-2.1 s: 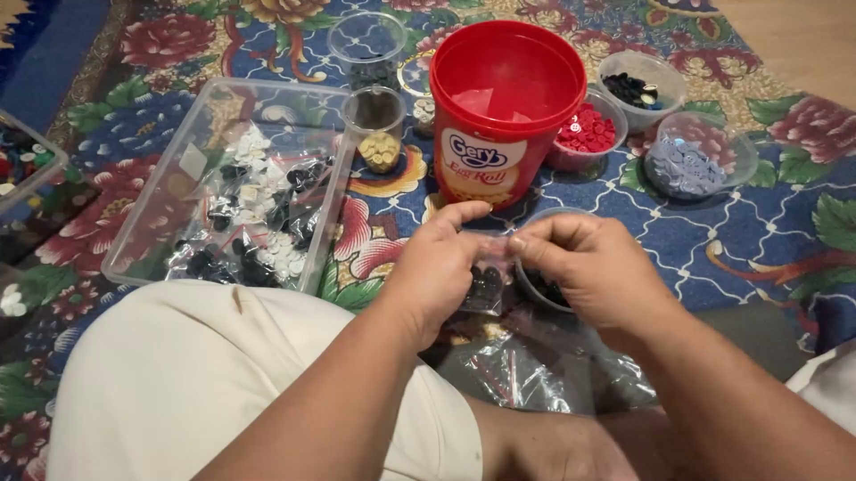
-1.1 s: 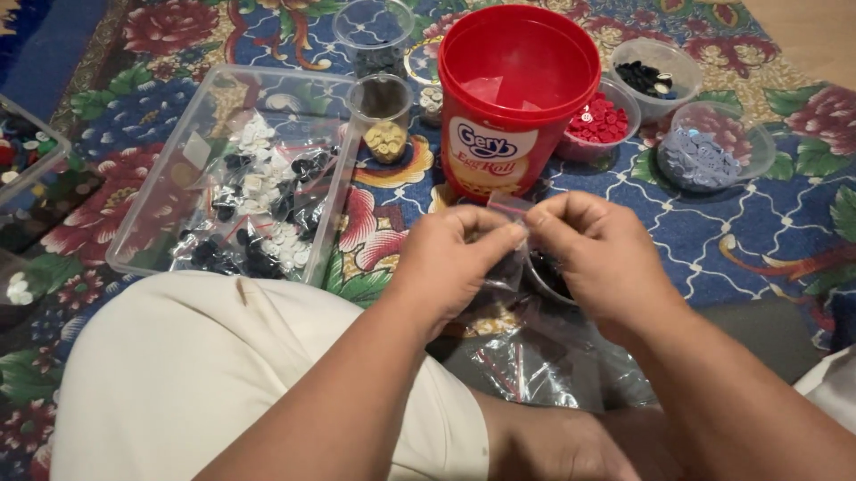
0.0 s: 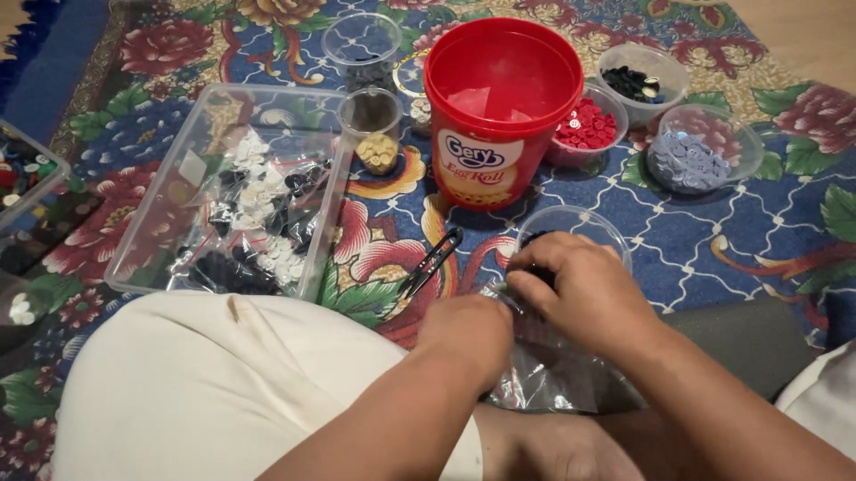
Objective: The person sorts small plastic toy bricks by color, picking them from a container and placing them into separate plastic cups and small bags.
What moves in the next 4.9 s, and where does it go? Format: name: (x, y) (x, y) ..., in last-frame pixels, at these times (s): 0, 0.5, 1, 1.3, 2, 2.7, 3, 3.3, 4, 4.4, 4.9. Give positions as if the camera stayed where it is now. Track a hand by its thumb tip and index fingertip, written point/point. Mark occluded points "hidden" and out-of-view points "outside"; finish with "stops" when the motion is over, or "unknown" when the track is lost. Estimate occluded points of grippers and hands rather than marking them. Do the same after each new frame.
small clear zip bag with red strip: hidden (490, 291) (483, 264) (484, 264) (506, 244) (478, 255) (494, 266) stops
left hand: (491, 331)/(487, 339) (485, 267)/(492, 260) (468, 264)/(477, 232) (479, 248)/(470, 203) (464, 226)/(474, 230) (478, 232)/(476, 254) (485, 238)/(490, 255) (489, 240)/(482, 256) (499, 233)/(491, 249) (498, 237)/(486, 249) (497, 240)/(493, 250)
right hand: (518, 280)/(516, 270) (506, 272)/(490, 236) (518, 258)/(512, 227) (515, 259)/(518, 261) (544, 235)/(543, 234) (488, 258)/(482, 264) (516, 245)/(508, 254) (493, 265)/(489, 270) (497, 262)/(504, 263) (502, 259)/(504, 266) (503, 267)/(505, 268)

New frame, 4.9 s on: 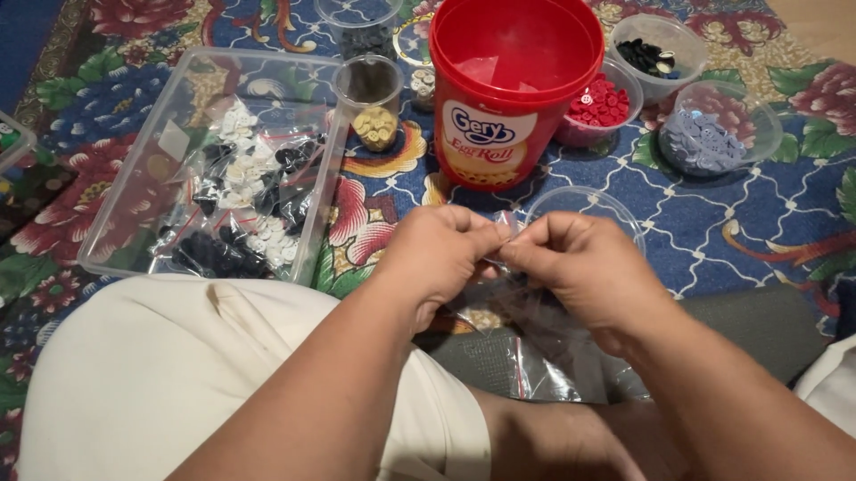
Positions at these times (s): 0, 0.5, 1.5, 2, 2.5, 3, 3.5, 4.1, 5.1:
small clear zip bag with red strip: (498, 257) (504, 249) (503, 251) (494, 237) (499, 212) (499, 208) (503, 209) (503, 216) (503, 216)
left hand: (503, 229)/(498, 239) (496, 251)/(480, 262) (513, 272)/(513, 222) (492, 256)/(498, 214) (498, 234)/(505, 179) (504, 233)/(507, 176) (500, 236)/(506, 186) (500, 241)/(508, 192) (496, 244)/(506, 190)
right hand: (509, 258)/(510, 258) (514, 264)/(522, 253) (531, 271)/(513, 264) (562, 270)/(554, 255) (559, 196)/(551, 197) (545, 202)/(540, 172) (561, 227)/(559, 226) (564, 259)/(549, 248) (567, 257)/(568, 252)

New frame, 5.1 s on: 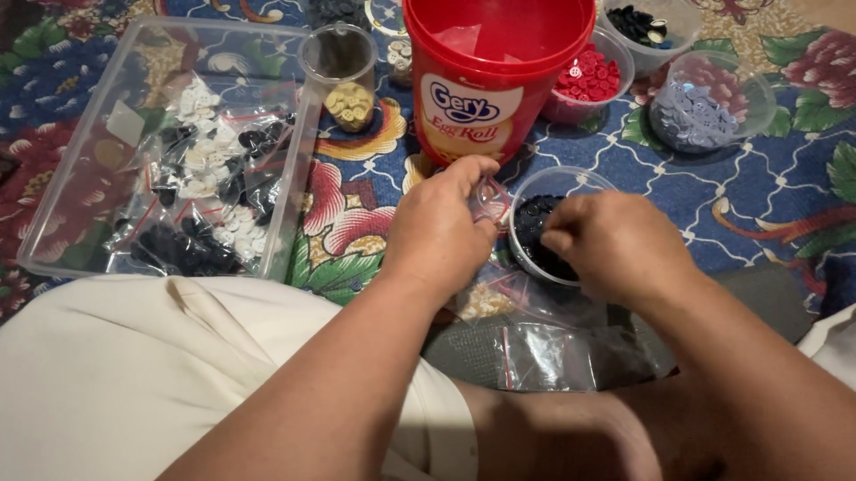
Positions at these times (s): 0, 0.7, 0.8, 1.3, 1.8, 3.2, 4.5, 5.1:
left hand: (481, 230)/(491, 172) (497, 227)/(505, 170) (496, 226)/(501, 169) (493, 225)/(498, 169) (492, 224)/(493, 167) (495, 226)/(502, 165) (491, 228)/(500, 164) (497, 225)/(500, 168)
right hand: (555, 242)/(556, 236) (530, 183)/(517, 177) (531, 186)/(515, 177) (544, 182)/(533, 164) (552, 220)/(553, 217) (554, 192)/(547, 175) (523, 158)/(509, 152) (564, 259)/(551, 255)

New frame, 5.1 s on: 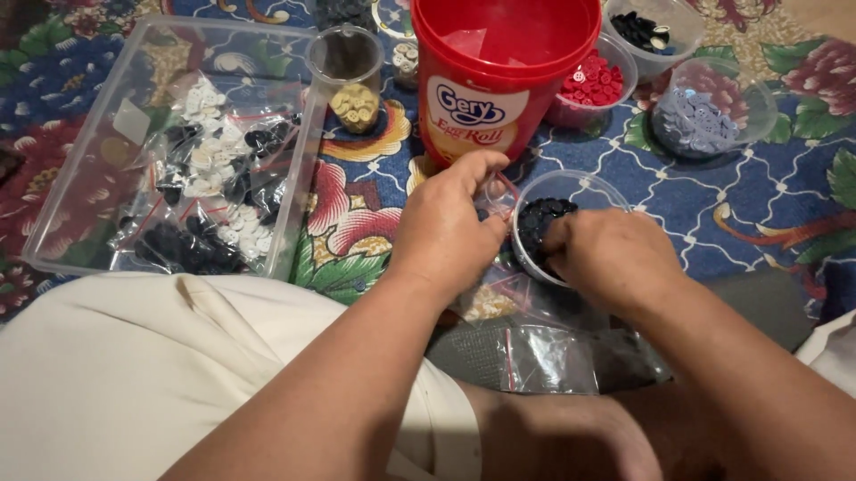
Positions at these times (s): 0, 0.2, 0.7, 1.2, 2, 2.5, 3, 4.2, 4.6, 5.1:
right hand: (565, 261)/(553, 256) (554, 228)/(558, 228) (534, 182)/(522, 187) (537, 173)/(526, 178) (563, 250)/(561, 237) (575, 249)/(575, 254) (535, 178)/(531, 190) (527, 160)/(518, 164) (577, 266)/(571, 258) (532, 174)/(524, 176)

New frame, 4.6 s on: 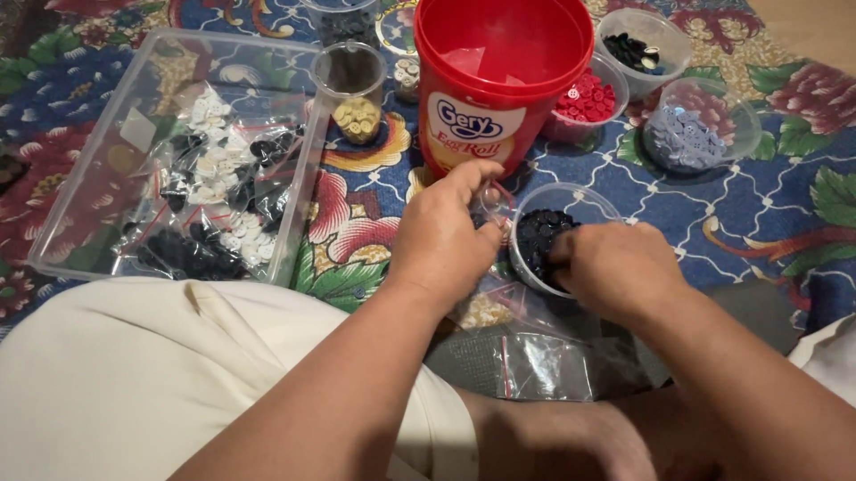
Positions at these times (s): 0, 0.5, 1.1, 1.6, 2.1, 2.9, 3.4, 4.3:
small clear zip bag with red strip: (492, 206) (491, 204) (487, 207) (490, 218) (497, 227) (497, 231) (490, 244) (502, 244)
left hand: (495, 231)/(498, 178) (491, 229)/(496, 172) (493, 232)/(495, 180) (491, 244)/(497, 191) (498, 252)/(509, 200) (499, 260)/(505, 206) (488, 256)/(508, 212) (494, 210)/(502, 209)
right hand: (570, 277)/(564, 269) (526, 189)/(518, 190) (550, 243)/(547, 234) (548, 238)/(549, 238) (520, 230)/(520, 220) (526, 222)/(514, 212) (492, 241)/(488, 225) (534, 222)/(527, 223)

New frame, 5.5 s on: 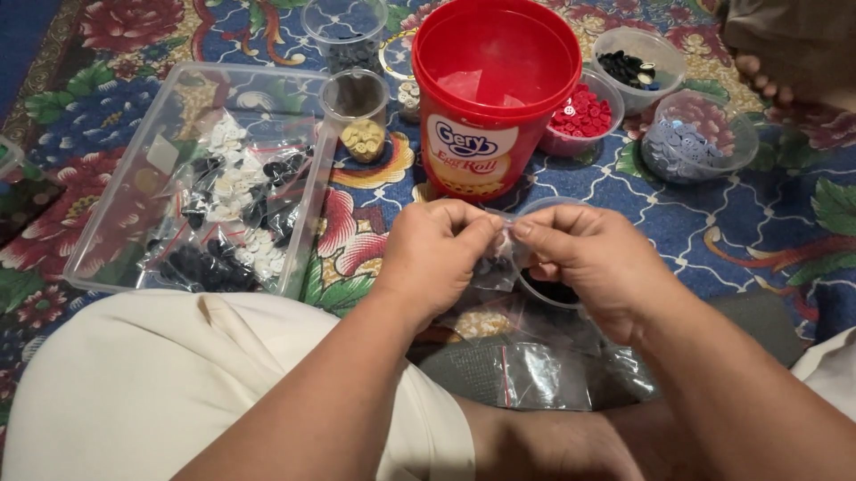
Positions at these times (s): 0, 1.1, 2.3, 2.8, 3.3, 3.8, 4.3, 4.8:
small clear zip bag with red strip: (495, 254) (502, 260) (508, 221) (492, 223) (361, 219) (240, 216) stops
left hand: (492, 228)/(499, 232) (501, 227)/(502, 222) (505, 232)/(500, 227) (509, 231)/(498, 224) (228, 162)/(194, 197) (461, 284)/(435, 241) (453, 274)/(451, 252) (478, 299)/(471, 303)
right hand: (515, 228)/(514, 233) (521, 219)/(519, 227) (509, 241)/(517, 230) (510, 246)/(515, 222) (515, 268)/(517, 265) (530, 277)/(528, 241) (539, 284)/(527, 267) (534, 283)/(519, 271)

